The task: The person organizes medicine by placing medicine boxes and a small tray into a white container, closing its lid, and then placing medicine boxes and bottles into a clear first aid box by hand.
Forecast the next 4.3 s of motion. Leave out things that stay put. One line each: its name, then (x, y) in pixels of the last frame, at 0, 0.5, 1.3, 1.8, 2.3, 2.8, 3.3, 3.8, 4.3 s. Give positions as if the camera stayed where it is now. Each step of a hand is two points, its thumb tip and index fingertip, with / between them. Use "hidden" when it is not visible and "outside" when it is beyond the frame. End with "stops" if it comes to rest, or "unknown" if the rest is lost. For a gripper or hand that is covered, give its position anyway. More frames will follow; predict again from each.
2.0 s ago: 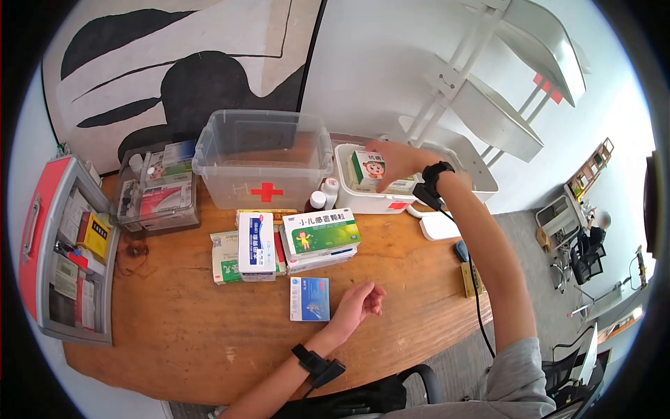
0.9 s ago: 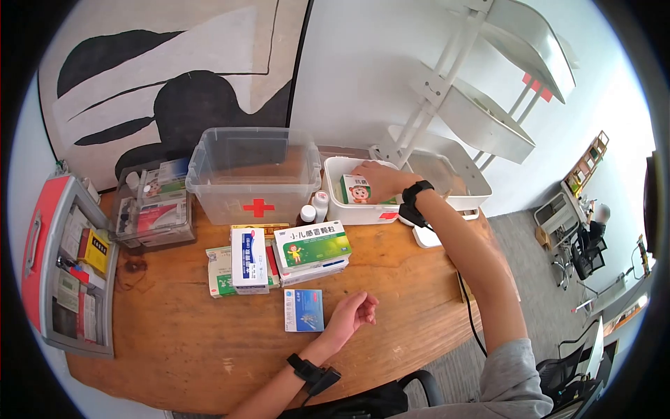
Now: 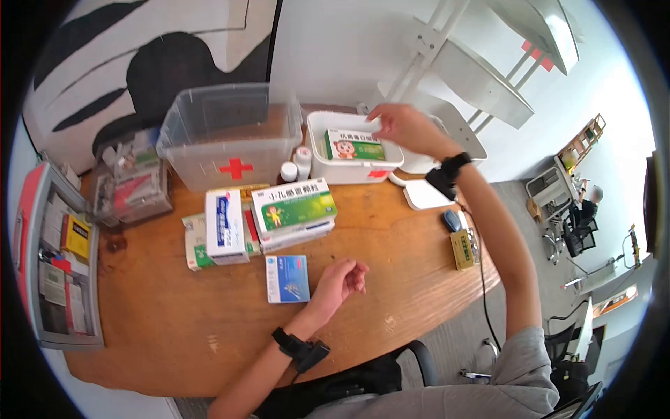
yellow box of medicine vials: (463, 249) (463, 249) (424, 262) (392, 259) (365, 265) (359, 265) (356, 266) (372, 271) (373, 271)
left hand: (351, 259)/(363, 271) (350, 259)/(361, 268) (348, 260)/(360, 267) (349, 261)/(351, 238) (340, 256)/(329, 231) (339, 259)/(326, 234) (329, 255)/(342, 247) (333, 259)/(353, 253) (332, 258)/(357, 259)
right hand: (374, 135)/(373, 122) (466, 236)/(482, 231) (410, 267)/(424, 252) (370, 270)/(383, 252) (352, 259)/(352, 250) (376, 248)/(360, 235) (370, 253)/(365, 243) (368, 264)/(369, 256) (367, 287)/(368, 277)

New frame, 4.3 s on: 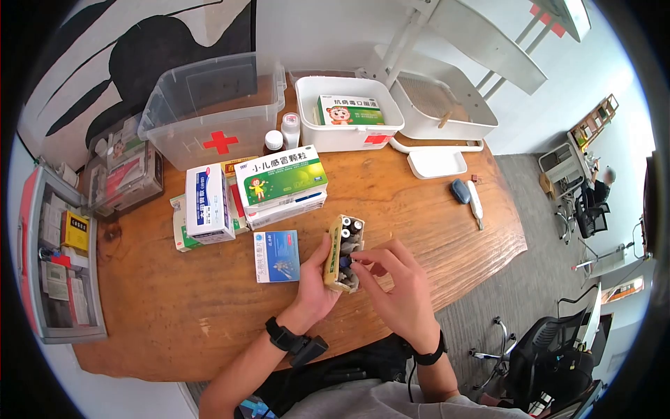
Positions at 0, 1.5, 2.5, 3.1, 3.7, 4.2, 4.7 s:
yellow box of medicine vials: (344, 253) (344, 251) (350, 252) (357, 254) (380, 240) (332, 86) (314, 94)
left hand: (324, 233)/(352, 234) (322, 235)/(347, 231) (326, 230)/(356, 232) (338, 238)/(358, 223) (334, 234)/(361, 221) (332, 232)/(359, 223) (338, 236)/(361, 223)
right hand: (359, 266)/(360, 255) (357, 273)/(359, 262) (365, 267)/(383, 239) (351, 247)/(372, 221) (378, 229)/(393, 209) (324, 72)/(339, 59) (307, 98)/(314, 82)

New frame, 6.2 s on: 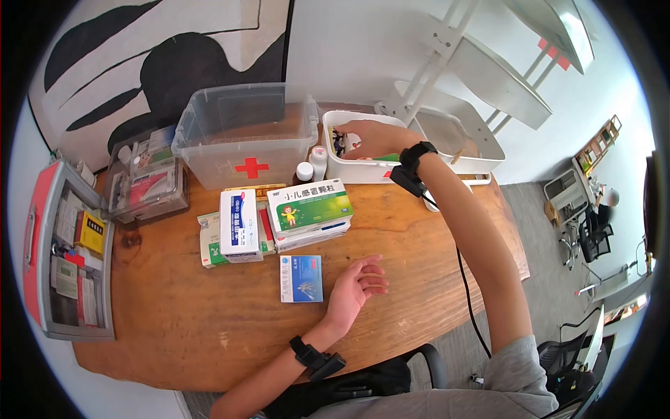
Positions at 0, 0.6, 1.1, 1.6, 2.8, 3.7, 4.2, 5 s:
small white tray: (430, 203) (430, 203) (430, 203) (430, 203) (413, 260) (409, 259) (402, 260) hidden
white digital thermometer: (482, 233) (482, 233) (482, 233) (482, 233) (482, 233) (408, 260) (399, 263) (408, 257)
left hand: (358, 262)/(380, 258) (357, 262)/(379, 261) (355, 264)/(376, 263) (363, 267)/(377, 262) (359, 268)/(374, 267) (356, 265)/(366, 258) (359, 266)/(367, 258) unknown
right hand: (344, 158)/(338, 129) (342, 158)/(330, 127) (406, 130)/(406, 105) (473, 232)/(478, 221) (436, 262)/(437, 251) (425, 272)/(421, 259) (411, 274)/(407, 261) (423, 263)/(420, 254)

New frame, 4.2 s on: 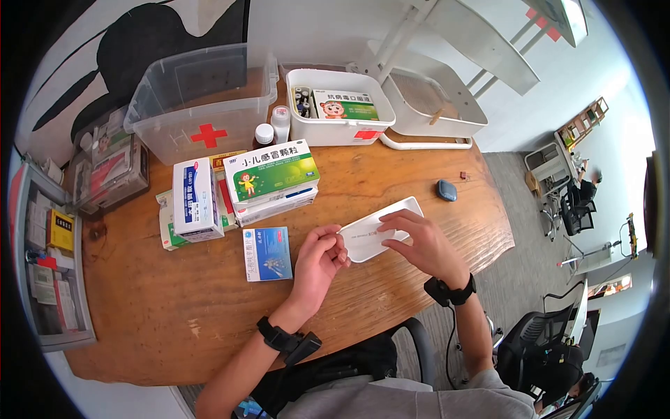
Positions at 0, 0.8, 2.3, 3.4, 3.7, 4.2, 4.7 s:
small white tray: (377, 229) hidden hidden (380, 234) (380, 234) (356, 82) (334, 87)
white digital thermometer: (375, 231) (385, 225) (375, 227) (375, 227) (377, 230) (354, 84) (332, 87)
small dark blue case: (446, 190) (446, 190) (444, 191) (404, 227) (409, 230) (392, 89) (361, 87)
right hand: (389, 244)/(384, 230) (402, 232)/(398, 222) (440, 200)/(446, 183) (407, 240)/(397, 209) (407, 246)/(395, 209) (386, 104)/(377, 63) (360, 102)/(345, 74)

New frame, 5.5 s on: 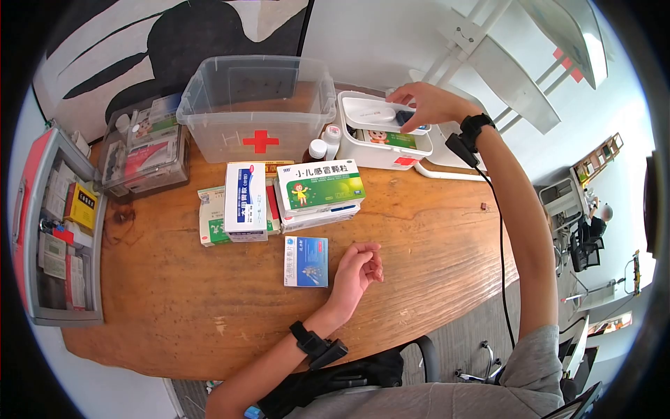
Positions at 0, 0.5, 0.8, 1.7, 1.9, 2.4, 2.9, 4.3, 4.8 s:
clear lid with red handle: (361, 88) (361, 88) (361, 88) (361, 88) (361, 88) (367, 97) (380, 81) (389, 99) (382, 91)
right hand: (403, 132)/(390, 102) (399, 137)/(389, 108) (380, 80)/(384, 84) (366, 99)/(364, 98) (364, 98)/(367, 102) (363, 91)/(356, 84) (386, 47)/(374, 45) (364, 141)/(393, 101) (364, 129)/(389, 92)

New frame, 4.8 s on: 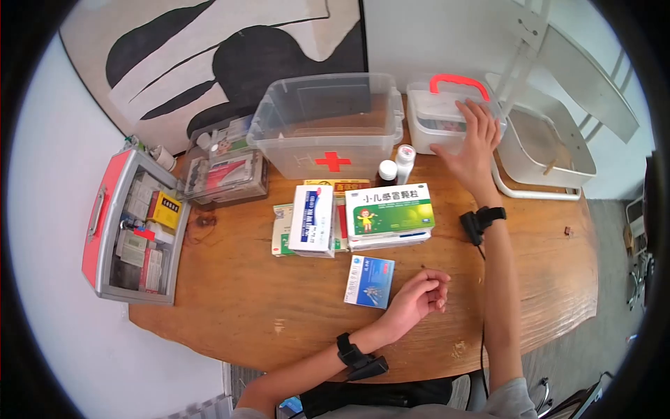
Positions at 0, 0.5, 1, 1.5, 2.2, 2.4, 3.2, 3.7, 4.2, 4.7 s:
left hand: (434, 281)/(446, 279) (434, 282)/(446, 282) (434, 283)/(446, 283) (434, 282)/(446, 281) (434, 283)/(446, 283) (434, 282)/(447, 282) (434, 282)/(447, 283) (438, 282)/(443, 298) (212, 134)/(225, 123) (226, 142)/(236, 126)

